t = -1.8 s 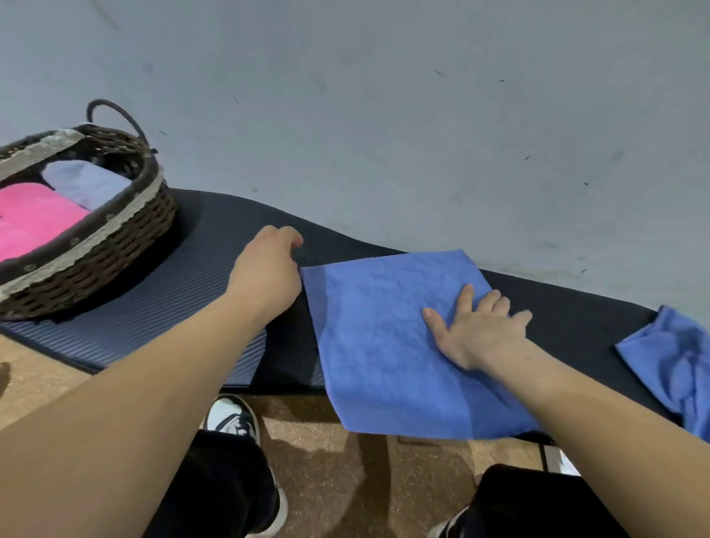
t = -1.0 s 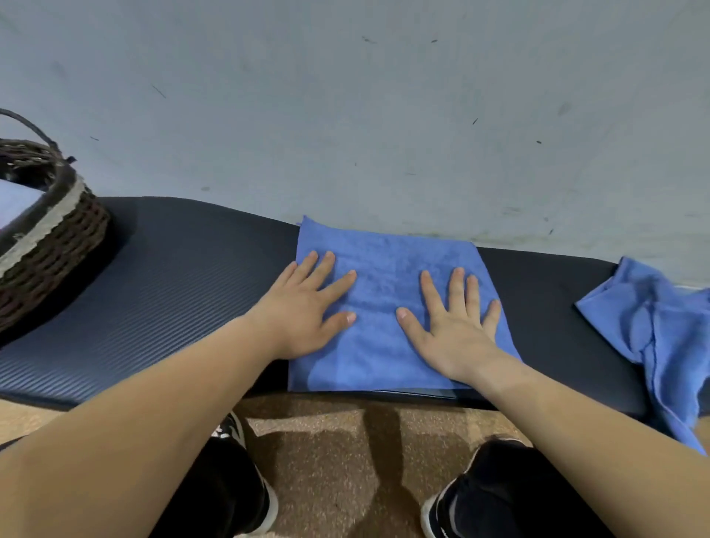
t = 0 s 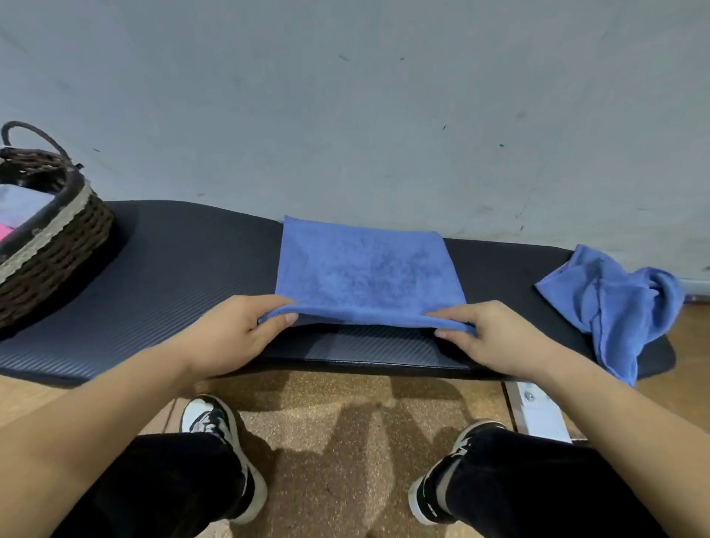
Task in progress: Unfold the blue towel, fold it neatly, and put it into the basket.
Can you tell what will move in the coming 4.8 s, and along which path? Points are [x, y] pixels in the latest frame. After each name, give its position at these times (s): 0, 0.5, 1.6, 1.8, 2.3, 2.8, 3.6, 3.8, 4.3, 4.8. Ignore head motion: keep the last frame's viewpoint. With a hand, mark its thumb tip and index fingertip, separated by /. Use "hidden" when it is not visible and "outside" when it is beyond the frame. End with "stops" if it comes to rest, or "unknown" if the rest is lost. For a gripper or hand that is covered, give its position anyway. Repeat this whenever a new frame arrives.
blue towel: [368, 277] [365, 305] [361, 294] [352, 293] [338, 285] [392, 289] [410, 297] [403, 296] [400, 296] [385, 293]
left hand: [294, 312]/[292, 326] [278, 280]/[265, 302] [298, 272]/[287, 253] [297, 270]/[280, 266] [282, 242]/[270, 257] [372, 244]/[361, 247] [407, 303]/[399, 266] [407, 309]/[400, 273] [384, 281]/[359, 283] [379, 261]/[374, 237]
right hand: [439, 332]/[428, 324] [451, 284]/[450, 303] [411, 259]/[419, 241] [393, 289]/[400, 258] [383, 295]/[396, 255] [424, 261]/[420, 264] [435, 273]/[444, 263] [417, 274]/[429, 232] [416, 310]/[422, 258] [418, 292]/[421, 263]

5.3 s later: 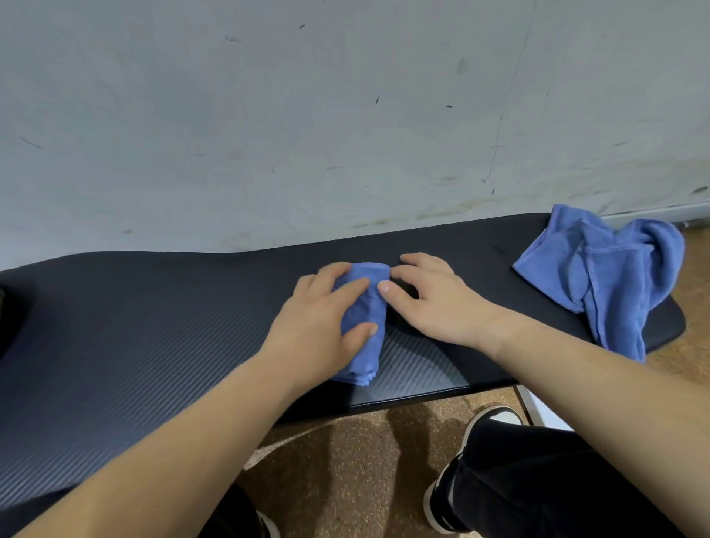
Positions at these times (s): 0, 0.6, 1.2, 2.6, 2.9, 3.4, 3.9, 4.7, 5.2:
blue towel: [361, 319] [349, 315] [220, 341] outside outside stops
blue towel: [605, 271] [605, 271] [605, 271] [605, 271] [605, 271] [605, 271] [628, 270] [557, 293] [420, 340]
left hand: [375, 326]/[365, 286] [345, 334]/[335, 306] [134, 396]/[147, 355] outside outside [277, 302]/[291, 300] [489, 334]/[494, 326] [376, 331]/[383, 295] [361, 351]/[363, 283]
right hand: [383, 286]/[381, 276] [370, 309]/[358, 277] [228, 358]/[231, 336] outside outside [307, 284]/[324, 312] [562, 288]/[575, 289] [460, 268]/[460, 261] [415, 333]/[405, 299]

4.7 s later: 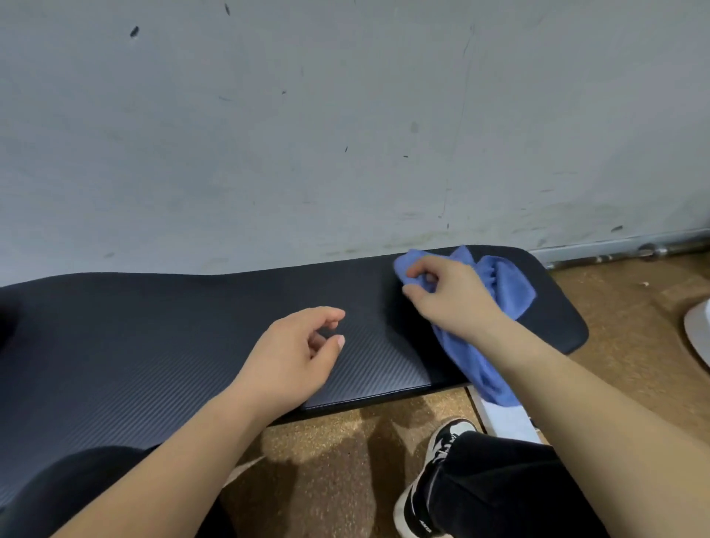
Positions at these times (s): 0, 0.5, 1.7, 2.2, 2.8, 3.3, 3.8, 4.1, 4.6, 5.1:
blue towel: [479, 305] [377, 345] [311, 361] [316, 359] [220, 342] [281, 373] [283, 355] [281, 357] [279, 344] [279, 344]
left hand: [340, 336]/[346, 307] [328, 355]/[330, 298] [287, 321]/[282, 296] [194, 252]/[207, 269] [54, 153]/[84, 187] outside/[2, 274] [141, 294]/[146, 304] [157, 281]/[148, 289] [209, 355]/[186, 319] [150, 358]/[139, 325]
right hand: [409, 287]/[409, 281] [373, 339]/[366, 313] [304, 313]/[322, 323] [287, 327]/[327, 303] [371, 284]/[378, 283] [403, 287]/[408, 295] [355, 270]/[356, 278] [341, 258]/[352, 263] [251, 344]/[273, 302] [233, 359]/[261, 310]

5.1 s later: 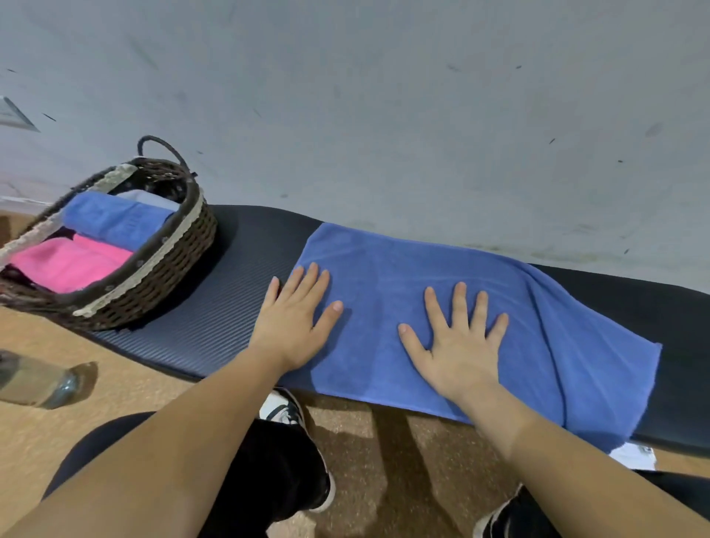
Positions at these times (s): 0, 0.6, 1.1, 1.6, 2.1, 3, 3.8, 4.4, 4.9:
blue towel: [455, 327] [450, 333] [488, 321] [562, 363] [556, 363] [644, 389] [468, 327] [443, 335] [449, 332]
left hand: [337, 303]/[324, 269] [506, 320]/[497, 287] [635, 341]/[637, 337] [681, 260]/[677, 260] [667, 318]/[656, 283] outside [421, 226]/[421, 233] [356, 244]/[356, 237] [364, 339]/[343, 346]
right hand: [404, 328]/[431, 289] [648, 360]/[684, 381] [681, 373]/[704, 387] outside outside outside [441, 318]/[473, 329] [400, 286]/[406, 300] [456, 332]/[478, 292]

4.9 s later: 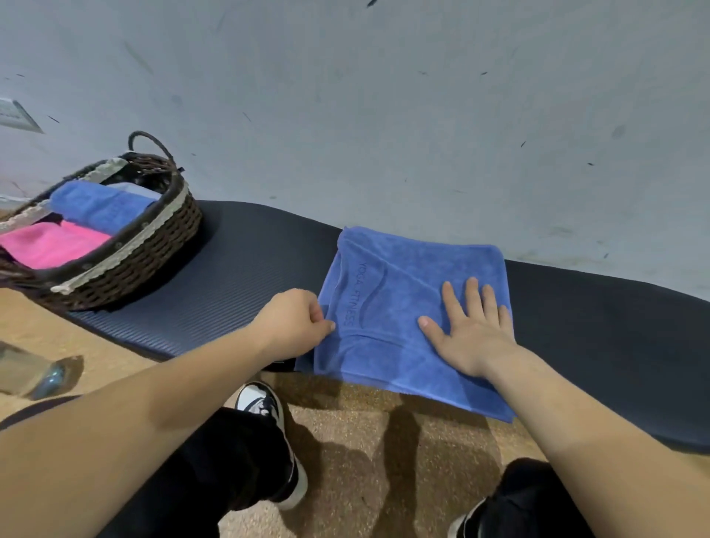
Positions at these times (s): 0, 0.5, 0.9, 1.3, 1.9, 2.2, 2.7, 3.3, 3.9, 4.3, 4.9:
blue towel: [413, 316] [403, 318] [422, 322] [422, 322] [421, 329] [420, 322] [426, 321] [434, 322] stops
left hand: [332, 323]/[311, 329] [314, 317]/[306, 318] [349, 330]/[356, 301] [380, 314]/[364, 270] [344, 300]/[347, 268] [344, 300]/[347, 264] [375, 337]/[377, 296] [393, 297]/[399, 267] [416, 300]/[411, 257] [407, 350]/[416, 310] [361, 371]/[374, 343]
right hand: [422, 318]/[447, 282] [422, 316]/[447, 279] [441, 333]/[466, 296] [435, 293]/[463, 271] [390, 236]/[394, 244] [398, 226]/[394, 225] [425, 269]/[433, 248] [465, 332]/[509, 314] [453, 329]/[472, 290] [474, 362]/[482, 313] [490, 396]/[479, 344]

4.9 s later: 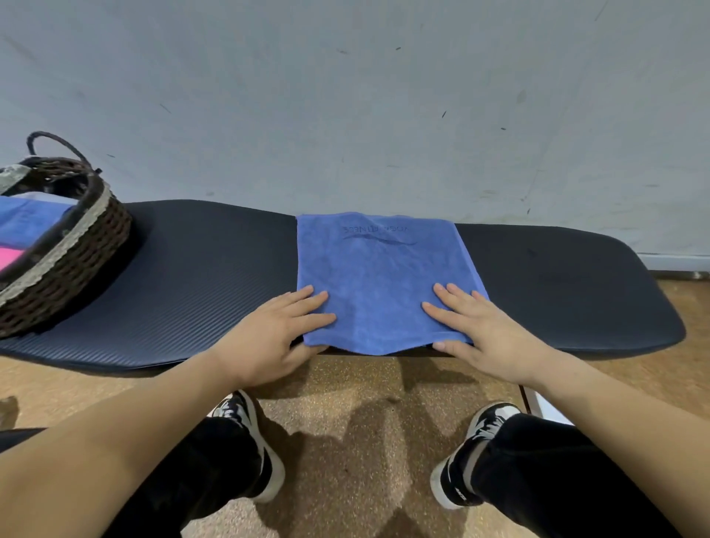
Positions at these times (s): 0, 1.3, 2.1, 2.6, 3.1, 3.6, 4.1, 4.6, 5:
blue towel: [386, 283] [389, 291] [378, 283] [411, 275] [437, 289] [432, 284] [434, 285] [436, 276] [465, 286]
left hand: [321, 343]/[332, 317] [310, 255]/[291, 264] [320, 251]/[319, 252] [371, 219]/[362, 224] [475, 273]/[452, 246] [424, 286]/[395, 243] [415, 277]/[392, 273] [423, 257]/[410, 236] [466, 267]/[463, 260]
right hand: [439, 342]/[426, 301] [454, 258]/[458, 264] [417, 299]/[429, 258] [454, 253]/[453, 253] [474, 260]/[473, 277] [449, 280]/[478, 293] [453, 282]/[467, 259] [435, 301]/[444, 247] [480, 277]/[472, 284]

